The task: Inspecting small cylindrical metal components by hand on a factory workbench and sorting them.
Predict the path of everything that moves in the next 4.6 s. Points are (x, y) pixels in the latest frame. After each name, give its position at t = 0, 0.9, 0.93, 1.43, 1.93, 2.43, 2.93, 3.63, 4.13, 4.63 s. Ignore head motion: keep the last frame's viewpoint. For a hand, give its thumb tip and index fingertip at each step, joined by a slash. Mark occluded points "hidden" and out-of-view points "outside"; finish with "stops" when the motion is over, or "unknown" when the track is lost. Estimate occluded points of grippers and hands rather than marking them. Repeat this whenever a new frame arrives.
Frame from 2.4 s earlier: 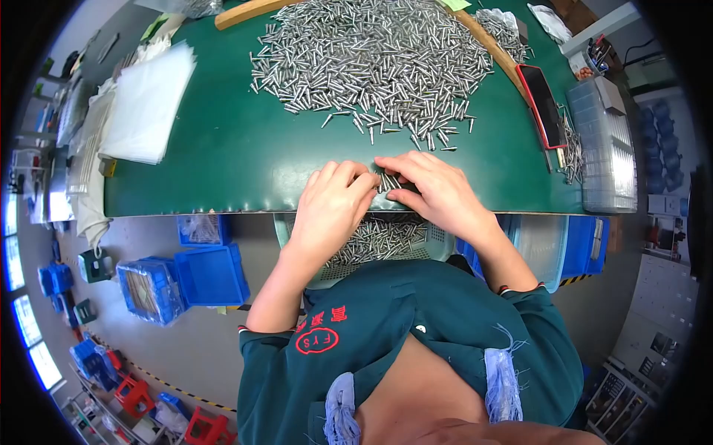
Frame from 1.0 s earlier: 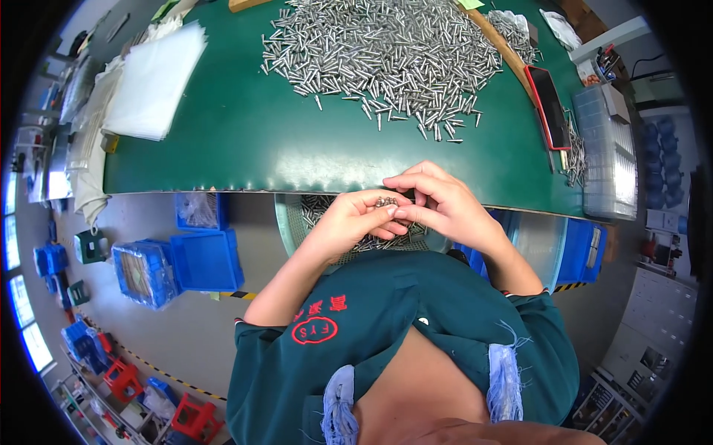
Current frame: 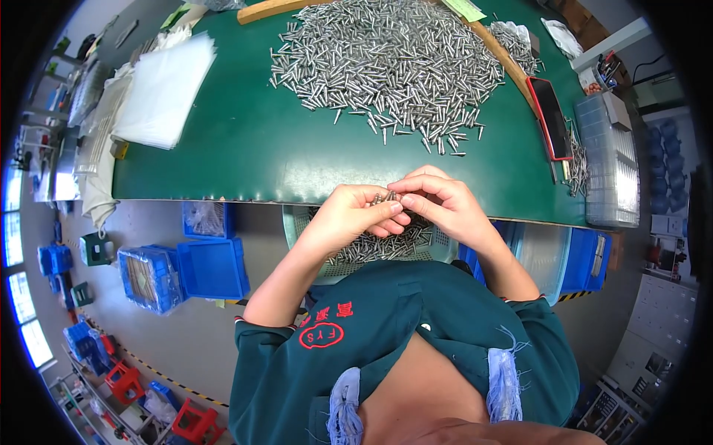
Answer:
bunch of small metal pins: (387, 199) (390, 199) (392, 199) (414, 186) (384, 222) hidden hidden hidden hidden hidden
bunch of small metal pins: hidden hidden hidden hidden hidden hidden (382, 159) (384, 175) (392, 179) (398, 181)
left hand: (398, 202)/(404, 207) (399, 203)/(403, 205) (399, 203)/(402, 205) (402, 207)/(411, 204) (362, 165)/(366, 155) (367, 135)/(372, 119) (365, 170)/(362, 158) (362, 163)/(365, 152) (373, 185)/(375, 174) (377, 195)/(385, 185)
right hand: (406, 202)/(392, 189) (400, 204)/(391, 188) (397, 203)/(389, 188) (418, 170)/(405, 179) (391, 225)/(387, 218) (402, 155)/(402, 134) (396, 171)/(396, 160) (393, 190)/(394, 177) (394, 193)/(394, 172) (397, 195)/(399, 173)

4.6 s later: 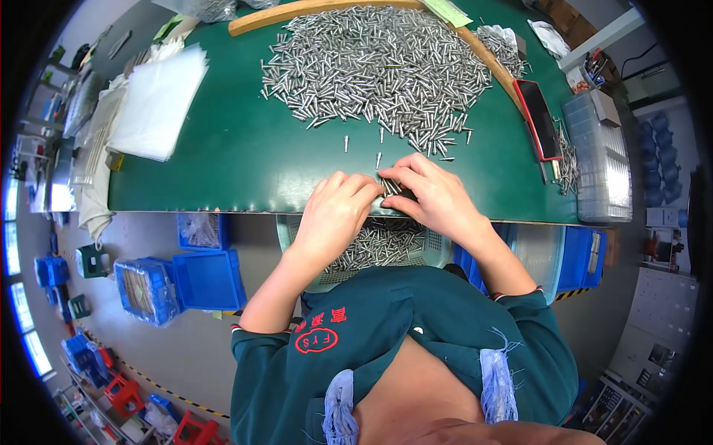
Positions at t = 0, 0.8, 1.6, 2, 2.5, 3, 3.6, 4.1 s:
bunch of small metal pins: (390, 188) (394, 218) (382, 212) (384, 209) (411, 189) (376, 234) hidden hidden
left hand: (369, 202)/(377, 192) (383, 220)/(403, 225) (387, 216)/(395, 218) (388, 214)/(392, 214) (381, 213)/(386, 202) (346, 163)/(343, 148) (362, 146)/(371, 136) (358, 136)/(354, 126)
right hand: (389, 203)/(390, 180) (396, 225)/(393, 210) (397, 222)/(387, 206) (391, 218)/(383, 202) (413, 175)/(401, 183) (383, 230)/(376, 221) (393, 175)/(389, 160) (396, 166)/(394, 154)

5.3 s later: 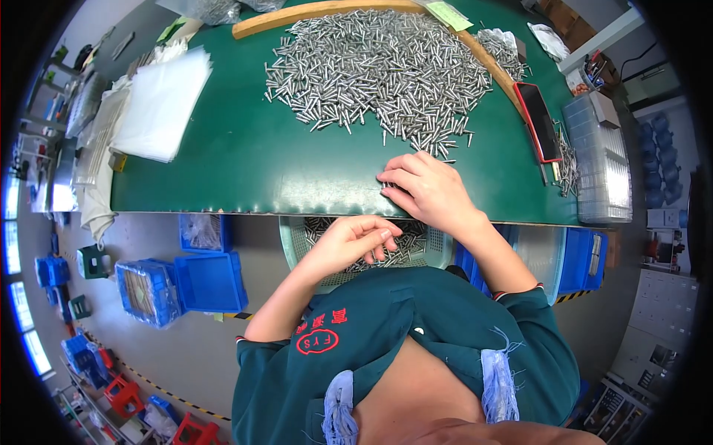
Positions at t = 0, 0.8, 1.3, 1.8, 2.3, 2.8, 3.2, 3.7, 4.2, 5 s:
bunch of small metal pins: (388, 185) (390, 218) (387, 208) (384, 207) (383, 191) (378, 170) (375, 173) (384, 182) stops
left hand: (385, 230)/(395, 227) (395, 223)/(406, 228) (392, 213)/(401, 214) (391, 211)/(400, 213) (395, 197)/(404, 201) (380, 175)/(390, 177) (379, 176)/(390, 178) (379, 185)/(393, 181) (382, 184)/(390, 171) (383, 187)/(388, 177)
right hand: (390, 192)/(388, 179) (403, 220)/(391, 202) (400, 213)/(391, 200) (395, 209)/(388, 198) (396, 190)/(396, 183) (510, 50)/(509, 50) (425, 141)/(414, 122) (395, 184)/(386, 171) stops

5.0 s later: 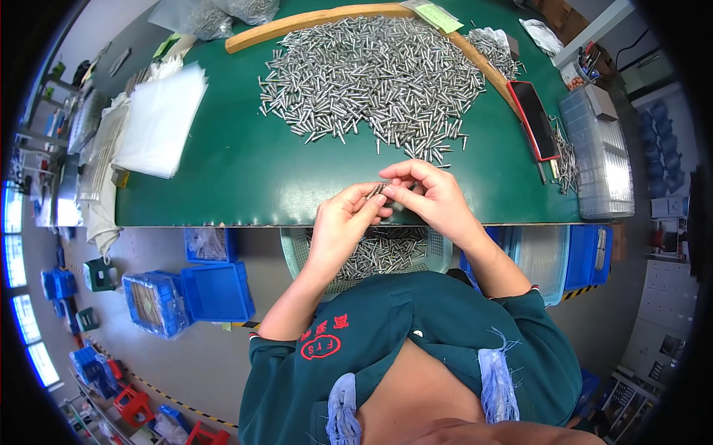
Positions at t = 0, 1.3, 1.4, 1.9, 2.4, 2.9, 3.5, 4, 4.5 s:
bunch of small metal pins: (377, 190) (367, 183) (373, 185) (368, 185) (401, 164) hidden hidden hidden hidden
left hand: (379, 196)/(384, 185) (367, 187)/(377, 179) (370, 189)/(380, 180) (370, 191)/(376, 181) (357, 192)/(359, 171) (348, 161)/(344, 137) (384, 181)/(374, 134) (354, 165)/(344, 124) (379, 212)/(378, 201)
right hand: (389, 191)/(383, 175) (418, 142)/(407, 134) (393, 179)/(384, 170) (377, 188)/(372, 180) (408, 155)/(396, 161) (393, 218)/(385, 199) (396, 195)/(389, 144) (397, 211)/(383, 164) (413, 210)/(413, 202)

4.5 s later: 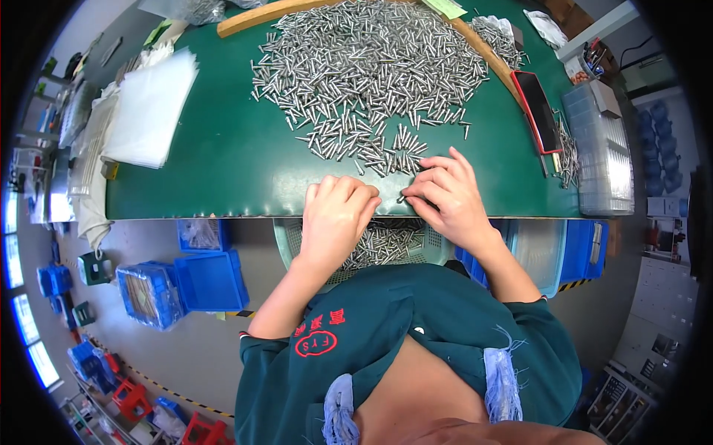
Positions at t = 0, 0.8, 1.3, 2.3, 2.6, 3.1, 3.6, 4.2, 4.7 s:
bunch of small metal pins: (401, 199) (384, 191) (389, 193) (400, 226) (395, 222) (385, 205) (383, 203) (380, 201) (377, 199)
left hand: (376, 202)/(375, 190) (362, 204)/(372, 191) (373, 207)/(372, 194) (386, 222)/(405, 224) (394, 225)/(408, 226) (384, 211)/(397, 210) (386, 209)/(396, 207) stops
right hand: (411, 200)/(411, 192) (397, 206)/(400, 192) (399, 207)/(396, 185) (404, 232)/(397, 221) (406, 225)/(390, 200) (398, 210)/(382, 168) (395, 209)/(381, 163) (396, 206)/(379, 172) (393, 200)/(386, 188)

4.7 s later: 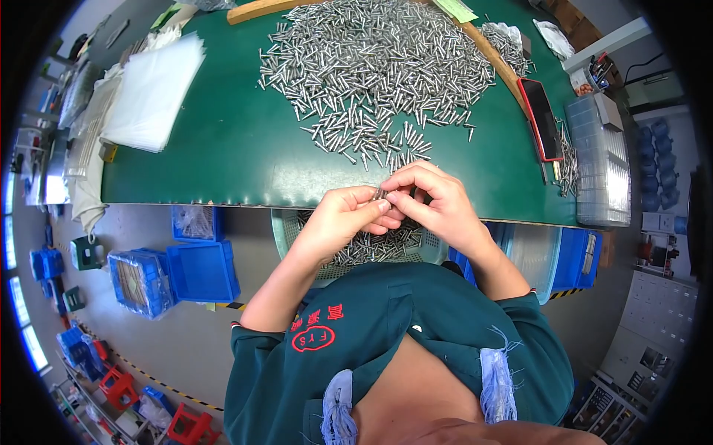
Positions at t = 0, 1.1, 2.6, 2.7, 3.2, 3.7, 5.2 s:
bunch of small metal pins: (379, 195) (377, 191) (371, 185) (374, 189) (389, 212) hidden hidden
left hand: (386, 201)/(396, 202) (377, 197)/(389, 191) (373, 193)/(387, 193) (377, 198)/(389, 202) (358, 188)/(371, 178) (341, 170)/(351, 161) (377, 191)/(382, 181)
right hand: (395, 196)/(388, 184) (393, 196)/(384, 176) (388, 184)/(381, 177) (381, 186)/(376, 178) (389, 199)/(391, 206) (497, 57)/(493, 58) (403, 186)/(398, 173)

